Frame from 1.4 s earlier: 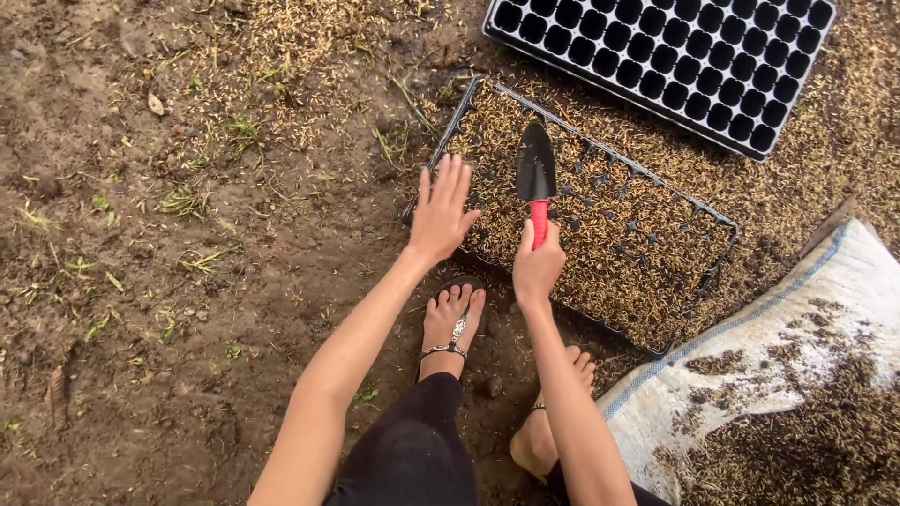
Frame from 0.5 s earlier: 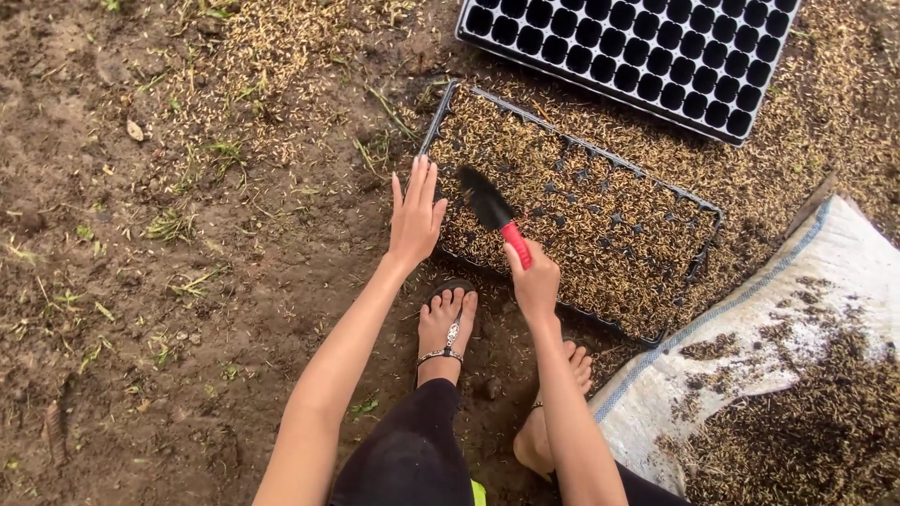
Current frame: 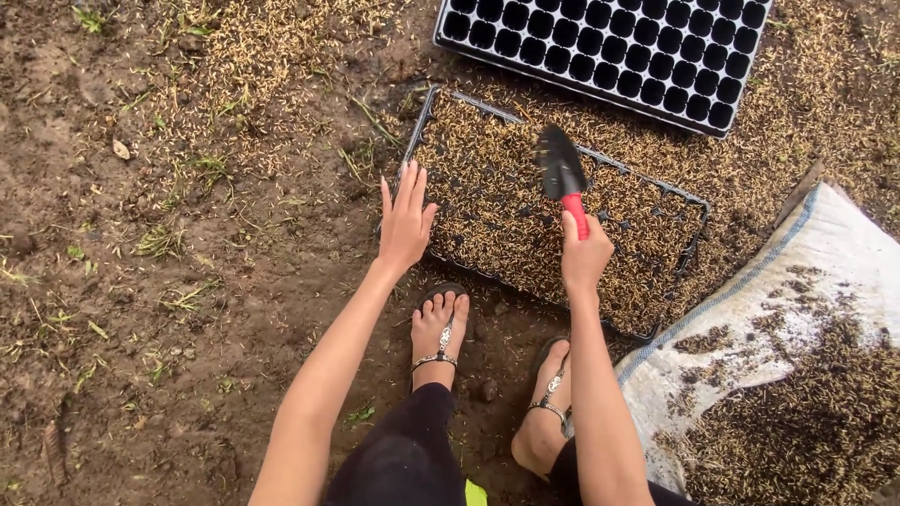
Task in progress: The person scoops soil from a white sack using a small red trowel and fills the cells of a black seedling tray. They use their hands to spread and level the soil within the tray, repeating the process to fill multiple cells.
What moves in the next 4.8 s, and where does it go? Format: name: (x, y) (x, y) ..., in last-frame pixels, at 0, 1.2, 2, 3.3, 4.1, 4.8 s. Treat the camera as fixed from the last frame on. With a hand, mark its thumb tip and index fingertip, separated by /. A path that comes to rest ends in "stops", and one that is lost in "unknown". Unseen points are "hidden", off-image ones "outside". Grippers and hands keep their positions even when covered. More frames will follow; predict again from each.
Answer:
small trowel with red handle and black blade: (567, 183) (545, 153) (563, 182) (586, 195) (508, 182) (462, 152)
left hand: (437, 200)/(427, 168) (467, 127)/(475, 102) (498, 162)/(506, 130) (545, 196)/(537, 153) (477, 133)/(463, 92) (454, 116)/(453, 93)
right hand: (560, 215)/(567, 223) (557, 183)/(568, 176) (586, 211)/(597, 210) (586, 233)/(583, 245) (518, 218)/(510, 228) (451, 182)/(443, 193)

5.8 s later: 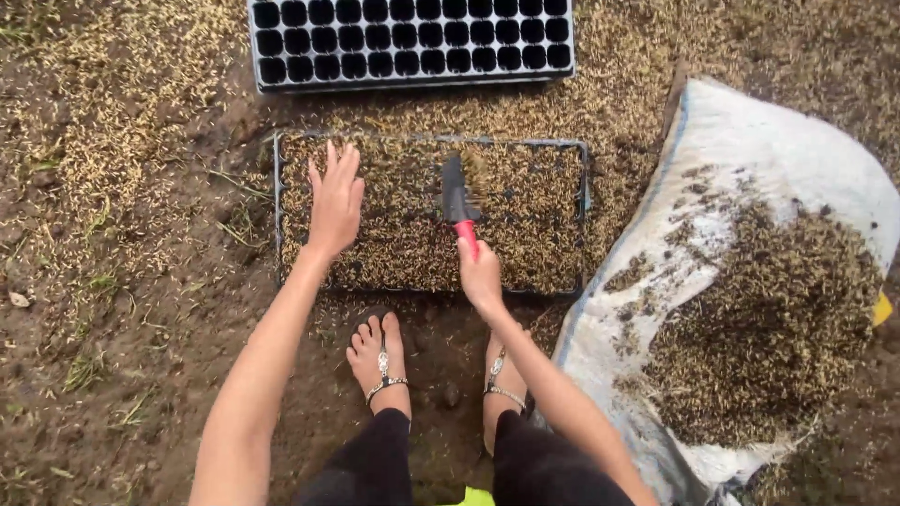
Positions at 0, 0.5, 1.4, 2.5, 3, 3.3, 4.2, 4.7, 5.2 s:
small trowel with red handle and black blade: (458, 208) (470, 206) (576, 227) (544, 196) (522, 293) (571, 264) (322, 249) (432, 215) (492, 213)
left hand: (364, 175)/(359, 151) (448, 156)/(436, 136) (521, 201)/(527, 163) (480, 205)/(488, 160) (469, 237)/(483, 196) (464, 269)/(486, 227) (226, 240)/(212, 203) (290, 209)/(278, 178) (433, 182)/(434, 178)
right hand: (460, 241)/(457, 253) (469, 234)/(460, 249) (564, 260)/(565, 271) (538, 232)/(552, 246) (520, 323)/(530, 333) (556, 294)/(561, 309) (348, 276)/(368, 264) (438, 257)/(463, 258) (489, 252)/(501, 258)

